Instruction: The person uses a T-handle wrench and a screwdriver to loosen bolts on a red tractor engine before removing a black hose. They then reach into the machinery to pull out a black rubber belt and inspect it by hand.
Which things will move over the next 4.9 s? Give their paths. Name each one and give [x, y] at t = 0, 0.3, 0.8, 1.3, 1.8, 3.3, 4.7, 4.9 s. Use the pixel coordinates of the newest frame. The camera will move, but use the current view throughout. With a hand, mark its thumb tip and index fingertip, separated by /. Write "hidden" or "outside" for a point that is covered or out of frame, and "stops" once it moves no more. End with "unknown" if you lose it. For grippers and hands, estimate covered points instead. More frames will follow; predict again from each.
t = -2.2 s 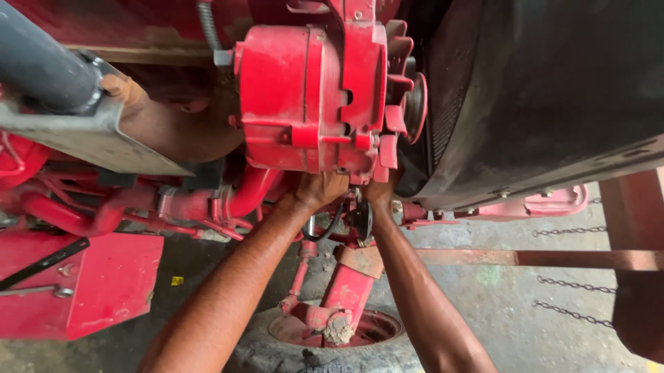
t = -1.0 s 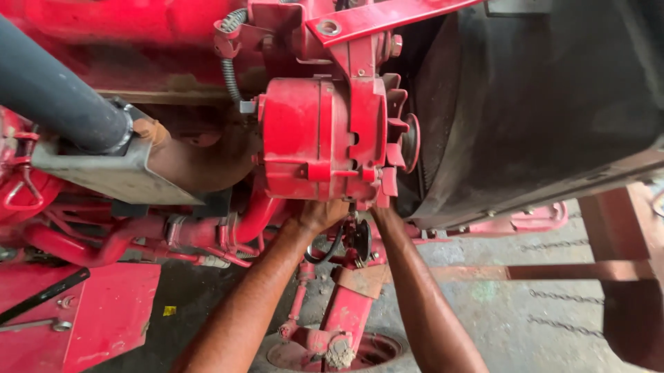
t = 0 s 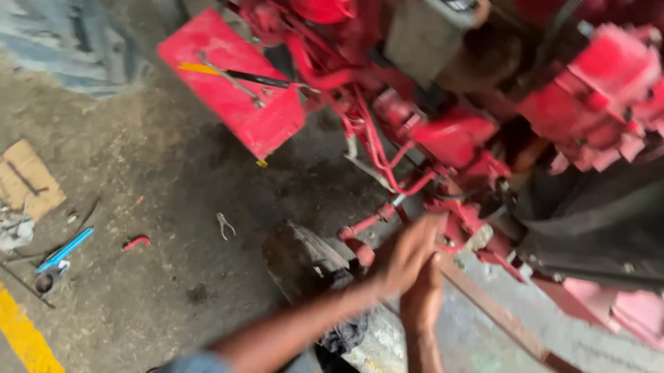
T-handle wrench with yellow handle: hidden hidden hidden outside outside [549, 265] [600, 233] [604, 228]
left hand: [431, 222]/[439, 206] [394, 249]/[402, 230] [403, 212]/[407, 219] [507, 347]/[522, 362] [498, 366]/[502, 367] [434, 241]/[461, 242] [478, 176]/[491, 157] [481, 172]/[486, 158]
right hand: [439, 265]/[424, 244] [352, 267]/[341, 239] [416, 232]/[399, 207] [530, 345]/[524, 338] [629, 234]/[635, 237] [458, 339]/[450, 314] [474, 304]/[481, 288] [475, 291]/[481, 275]

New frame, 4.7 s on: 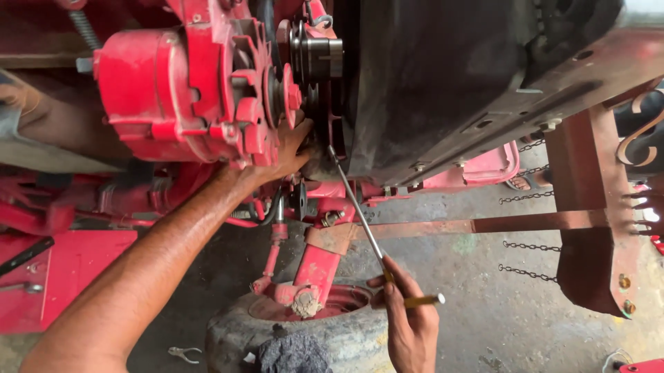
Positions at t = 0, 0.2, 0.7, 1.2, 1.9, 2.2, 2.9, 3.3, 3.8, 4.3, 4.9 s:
T-handle wrench with yellow handle: [368, 233] [353, 246] [276, 252] [233, 275] [242, 273] [251, 274] [252, 286] outside [223, 316] [217, 304] [167, 317]
left hand: [311, 152]/[306, 126] [311, 145]/[305, 129] [277, 124]/[277, 116] [312, 132]/[305, 130] [304, 130]/[303, 123] [311, 127]/[317, 111] [308, 126]/[318, 100] [310, 126]/[316, 98] [311, 130]/[317, 101] [312, 131]/[321, 104] [310, 129]/[315, 112]
right hand: [389, 287]/[388, 261] [378, 281]/[375, 255] [354, 279]/[357, 253] [357, 273]/[365, 247] [349, 289]/[379, 276] [351, 280]/[335, 278] [367, 271]/[347, 288] [339, 303]/[393, 284] [365, 275]/[337, 283] [345, 283]/[373, 265] [344, 287]/[400, 270]

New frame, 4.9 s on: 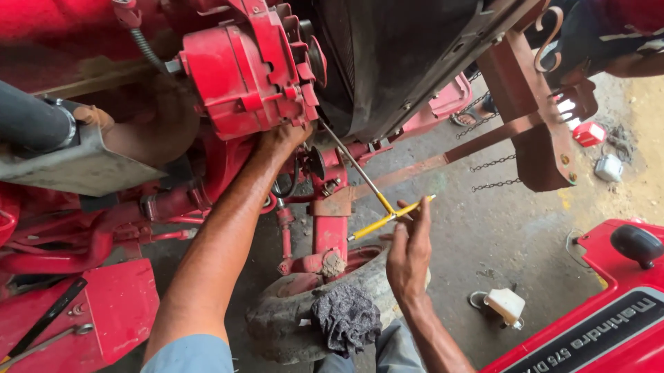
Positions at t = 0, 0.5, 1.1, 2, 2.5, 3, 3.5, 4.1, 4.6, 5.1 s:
T-handle wrench with yellow handle: [370, 183] [369, 183] [378, 181] [373, 182] [375, 182] [377, 178] [377, 178] [385, 178] stops
left hand: [305, 112]/[305, 96] [294, 122]/[285, 116] [276, 95]/[279, 90] [282, 110]/[286, 101] [377, 179]/[388, 181] [382, 171]/[391, 181] [373, 167]/[384, 179] [381, 169]/[395, 180] [377, 165]/[394, 178] [377, 168]/[390, 181]
right hand: [394, 218]/[431, 191] [402, 205]/[380, 224] [412, 192]/[391, 213] [416, 198]/[389, 219] [418, 204]/[395, 226] [426, 197]/[416, 192] [401, 216]/[405, 192] [408, 213]/[409, 198] [431, 192]/[411, 196] [405, 209]/[415, 196]

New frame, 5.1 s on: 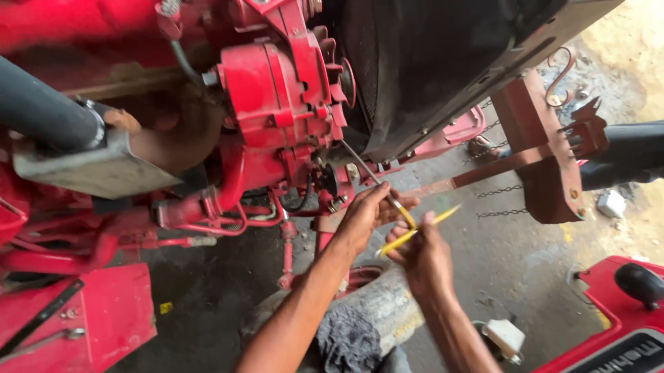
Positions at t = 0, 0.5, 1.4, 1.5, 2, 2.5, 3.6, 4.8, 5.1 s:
T-handle wrench with yellow handle: [388, 195] [390, 190] [386, 189] [373, 195] [371, 200] [375, 204] [375, 194] stops
left hand: [381, 182]/[392, 196] [384, 175]/[398, 188] [374, 178]/[388, 190] [372, 183]/[383, 193] [364, 180]/[376, 192] [349, 145]/[356, 138] [337, 124]/[331, 119] [340, 136]/[339, 134] [367, 177]/[357, 176]
right hand: [404, 227]/[415, 215] [395, 240]/[445, 220] [397, 230]/[399, 208] [383, 234]/[381, 217] [408, 224]/[384, 218] [409, 225]/[389, 224] [411, 216]/[390, 217] [415, 221]/[390, 218] [412, 224]/[388, 231]

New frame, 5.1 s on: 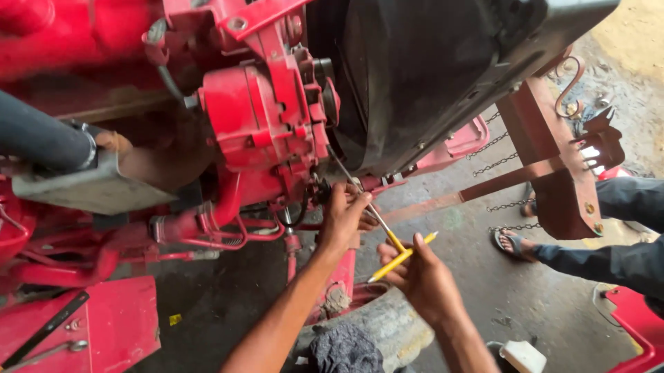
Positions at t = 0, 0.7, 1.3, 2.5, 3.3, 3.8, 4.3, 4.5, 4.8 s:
T-handle wrench with yellow handle: [373, 211] [387, 219] [387, 212] [382, 206] [386, 209] [373, 206] [377, 199] stops
left hand: [369, 194]/[360, 193] [374, 201]/[388, 204] [378, 189]/[390, 196] [376, 190]/[394, 195] [378, 194]/[394, 198] [360, 184]/[372, 181] [365, 183]/[379, 180] stops
right hand: [418, 242]/[395, 250] [392, 227]/[402, 206] [429, 228]/[433, 206] [401, 253]/[401, 229] [400, 251]/[407, 216] [383, 241]/[402, 201] [401, 242]/[393, 211] [402, 240]/[392, 209] [408, 232]/[395, 198]

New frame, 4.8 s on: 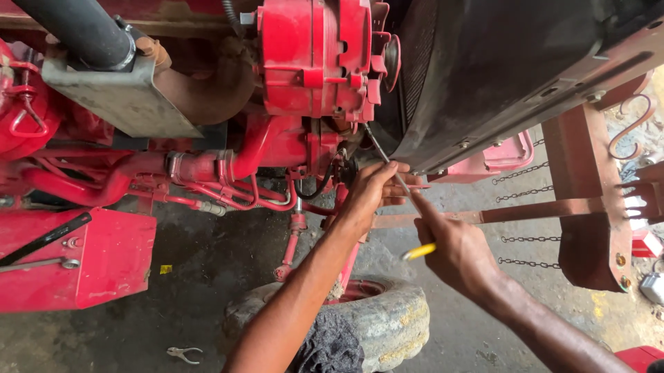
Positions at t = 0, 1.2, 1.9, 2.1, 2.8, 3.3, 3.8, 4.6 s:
T-handle wrench with yellow handle: [403, 184] [397, 199] [400, 186] [399, 186] [397, 187] [397, 186] [396, 189] [396, 178]
left hand: [391, 163]/[406, 168] [364, 140]/[361, 127] [370, 140]/[373, 131] [374, 161]/[381, 139] [370, 156]/[377, 135] [364, 156]/[374, 131] [363, 157]/[373, 131] [373, 156]/[378, 133]
right hand: [422, 228]/[418, 190] [402, 228]/[405, 209] [424, 229]/[414, 192] [413, 229]/[411, 192] [415, 221]/[408, 184] [409, 217]/[410, 199] [405, 216]/[409, 200] [419, 232]/[408, 189]

